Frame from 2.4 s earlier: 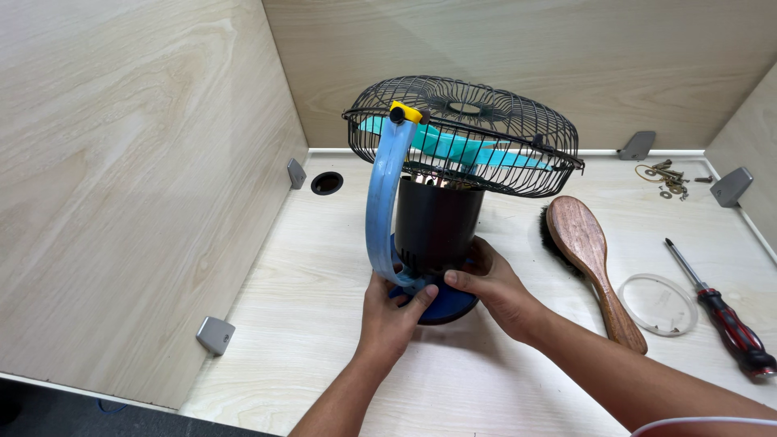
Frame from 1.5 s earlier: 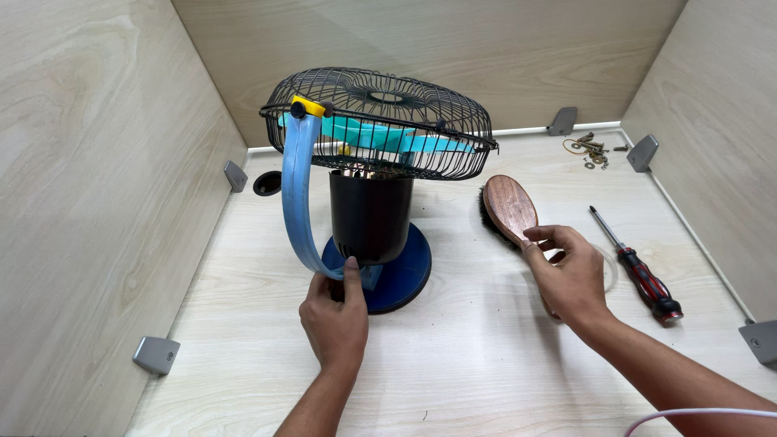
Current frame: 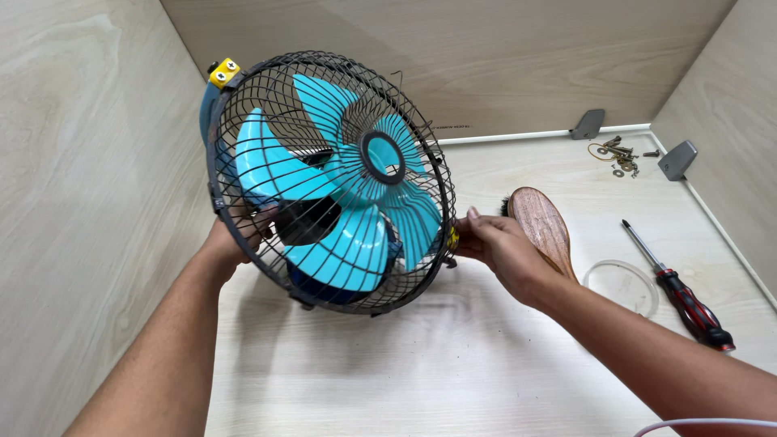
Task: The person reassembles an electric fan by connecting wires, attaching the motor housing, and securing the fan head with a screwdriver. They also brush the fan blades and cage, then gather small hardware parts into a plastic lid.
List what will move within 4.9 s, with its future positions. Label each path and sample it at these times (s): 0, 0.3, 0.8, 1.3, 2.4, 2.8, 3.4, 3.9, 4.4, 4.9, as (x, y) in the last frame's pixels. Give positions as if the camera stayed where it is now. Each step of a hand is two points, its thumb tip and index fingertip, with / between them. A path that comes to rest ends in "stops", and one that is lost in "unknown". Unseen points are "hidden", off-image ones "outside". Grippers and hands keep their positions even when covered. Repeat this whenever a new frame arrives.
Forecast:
electric fan with teal blades: (330, 188) (330, 190) (345, 200) (350, 197) (358, 201) (354, 203) (356, 200) (357, 200) (349, 199) (361, 208)
wooden brush: (546, 240) (546, 240) (546, 240) (546, 240) (567, 200) (519, 209) (427, 263) (443, 246) (376, 272) (456, 67)
left hand: (275, 205)/(274, 208) (256, 203)/(260, 198) (373, 350)/(373, 325) (416, 342)/(404, 326) (407, 329)/(352, 326) (409, 323)/(378, 329) (402, 326)/(392, 336) (407, 323)/(405, 347) stops
right hand: (470, 209)/(449, 227) (458, 261)/(445, 254) (432, 338)/(423, 330) (538, 278)/(544, 256) (572, 248)/(575, 220) (511, 272)/(516, 253) (476, 324)/(464, 263) (503, 285)/(495, 234) (456, 302)/(445, 245) (461, 134)/(483, 93)

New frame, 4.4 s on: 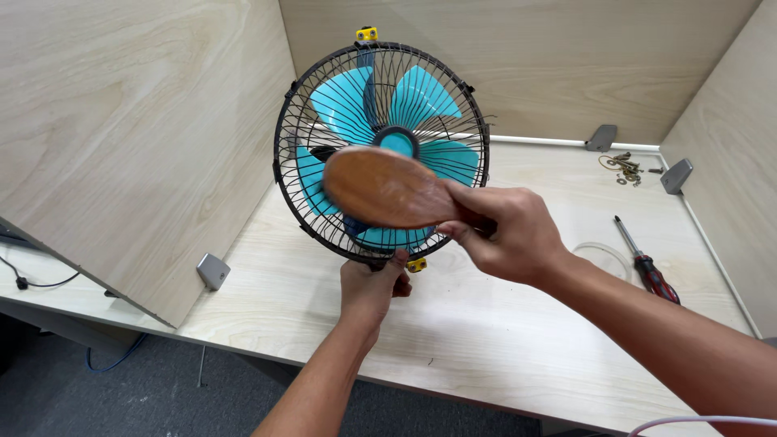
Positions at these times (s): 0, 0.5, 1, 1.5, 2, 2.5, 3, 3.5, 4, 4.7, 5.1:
wooden brush: (395, 194) (476, 59) (336, 160) (495, 93) (546, 123) (464, 209) (399, 272) (438, 42) (329, 224) (478, 90) (546, 197)
left hand: (409, 246)/(406, 268) (408, 245)/(405, 269) (405, 245)/(406, 260) (403, 240)/(404, 265) (403, 243)/(402, 264) (403, 242)/(401, 264) (396, 256)/(403, 252) (409, 241)/(409, 261) (401, 241)/(403, 248) (404, 240)/(408, 262) (406, 240)/(406, 262)
right hand: (447, 224)/(446, 183) (470, 104)/(493, 80) (376, 195)/(375, 159) (506, 124)/(504, 131) (534, 169)/(535, 155) (483, 246)/(500, 201) (441, 303)/(436, 254) (465, 95)/(475, 36) (384, 240)/(364, 216) (488, 131)/(482, 124) (537, 234)/(539, 222)

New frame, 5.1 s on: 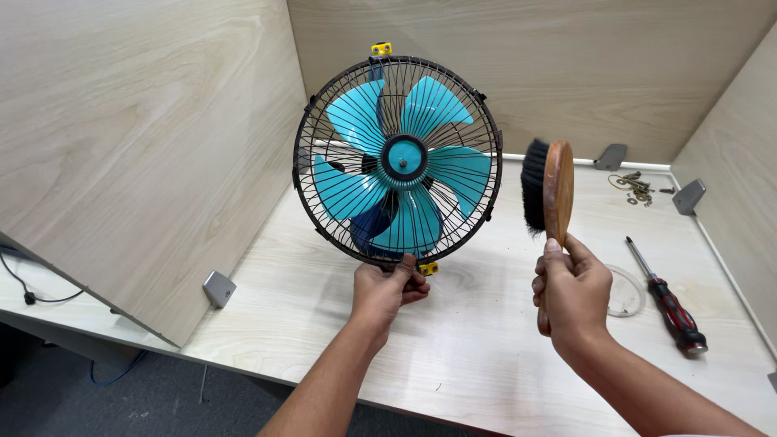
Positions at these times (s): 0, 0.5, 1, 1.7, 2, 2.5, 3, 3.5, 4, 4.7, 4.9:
wooden brush: (554, 209) (481, 281) (510, 261) (536, 223) (503, 243) (424, 254) (434, 260) (528, 172) (391, 253) (385, 196) (381, 235)
left hand: (414, 251)/(414, 273) (413, 253)/(417, 276) (416, 252)/(410, 272) (418, 254)/(410, 274) (418, 253)/(410, 274) (408, 273)/(414, 275) (411, 271)/(420, 274) (425, 253)/(418, 270) (414, 272)/(413, 267) (420, 255)/(413, 267) (418, 260)/(416, 268)
right hand: (546, 246)/(548, 234) (497, 328)/(497, 308) (553, 289)/(549, 258) (555, 272)/(566, 244) (528, 296)/(532, 263) (472, 288)/(465, 252) (483, 281)/(470, 246) (550, 227)/(558, 192) (444, 290)/(430, 251) (438, 232)/(426, 188) (433, 264)/(418, 226)

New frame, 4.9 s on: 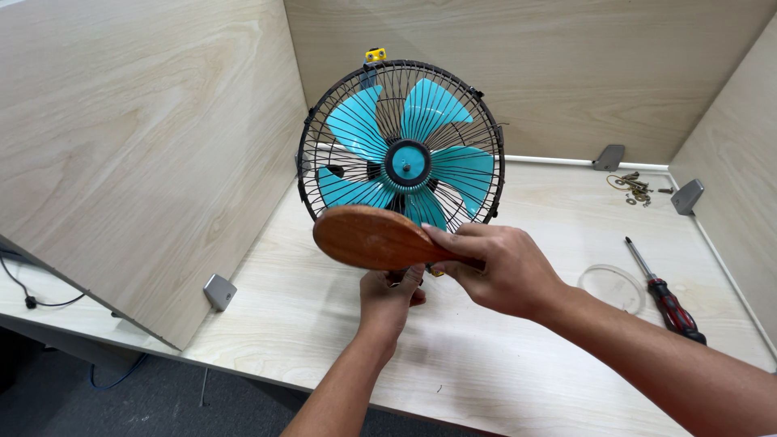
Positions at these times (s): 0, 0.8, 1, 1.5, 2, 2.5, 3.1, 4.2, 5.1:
wooden brush: (384, 240) (383, 269) (385, 270) (423, 210) (402, 188) (370, 242) (407, 54) (521, 269) (414, 305)
left hand: (421, 265)/(419, 273) (414, 278)/(422, 283) (414, 277)/(421, 279) (424, 263)/(419, 278) (424, 261)/(417, 273) (418, 262)/(417, 271) (419, 263)/(416, 272) (418, 263)/(417, 274) (394, 271)/(409, 271)
right hand: (437, 269)/(421, 230) (440, 288)/(420, 254) (440, 289)/(419, 255) (478, 237)/(465, 200) (455, 229)/(439, 182) (432, 257)/(397, 220) (451, 88)/(459, 67) (494, 301)/(487, 306) (450, 355)/(449, 331)

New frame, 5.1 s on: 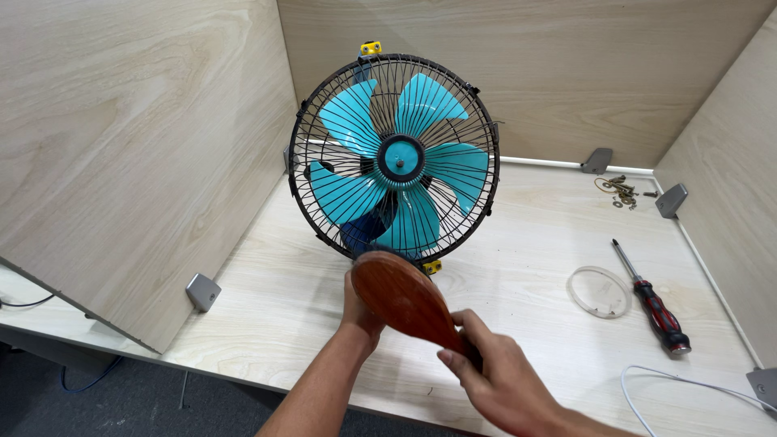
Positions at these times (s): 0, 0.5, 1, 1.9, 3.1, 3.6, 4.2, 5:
wooden brush: (408, 305) (407, 289) (471, 266) (368, 254) (529, 225) (552, 286) (552, 298) (552, 298)
left hand: (387, 270)/(402, 270) (398, 277)/(408, 271) (411, 268)/(409, 268) (415, 269)/(411, 262) (414, 266)/(412, 269) (412, 266)/(411, 278) (402, 293)/(410, 279) (421, 295)/(432, 285)
right hand: (444, 354)/(443, 331) (456, 326)/(445, 295) (521, 278)/(513, 261) (430, 280)/(419, 256) (533, 262)/(524, 271) (555, 312)/(567, 322) (605, 230)/(628, 225) (589, 182)/(609, 184)

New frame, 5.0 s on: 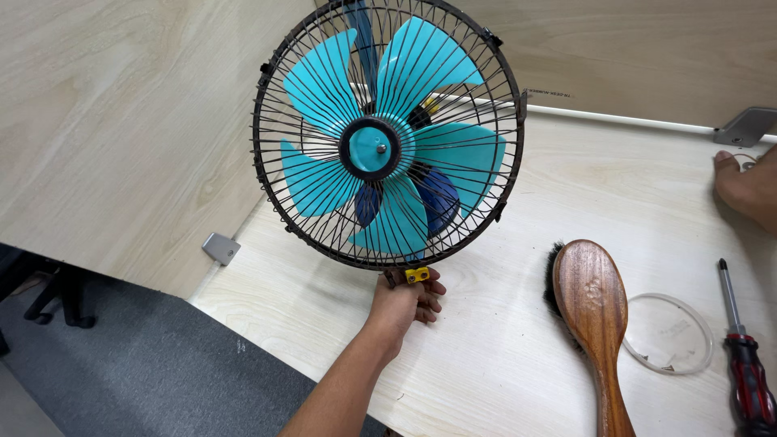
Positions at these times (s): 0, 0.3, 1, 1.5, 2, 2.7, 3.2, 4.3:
pile of screws and washers: (753, 164) (750, 173) (700, 213) (651, 219) (631, 250) (629, 264) stops
left hand: (419, 290)/(436, 280) (419, 291)/(434, 280) (419, 299)/(436, 292) (420, 299)/(436, 293) (424, 300)/(440, 296) (423, 306)/(439, 305) (424, 306)/(441, 305) (420, 311)/(438, 307)
right hand: (720, 151)/(758, 155) (715, 178)/(745, 155) (723, 183)/(744, 164) (631, 225)/(640, 193) (624, 262)/(627, 228) (637, 257)/(644, 252) (675, 278)/(672, 270) (651, 269)/(650, 261)

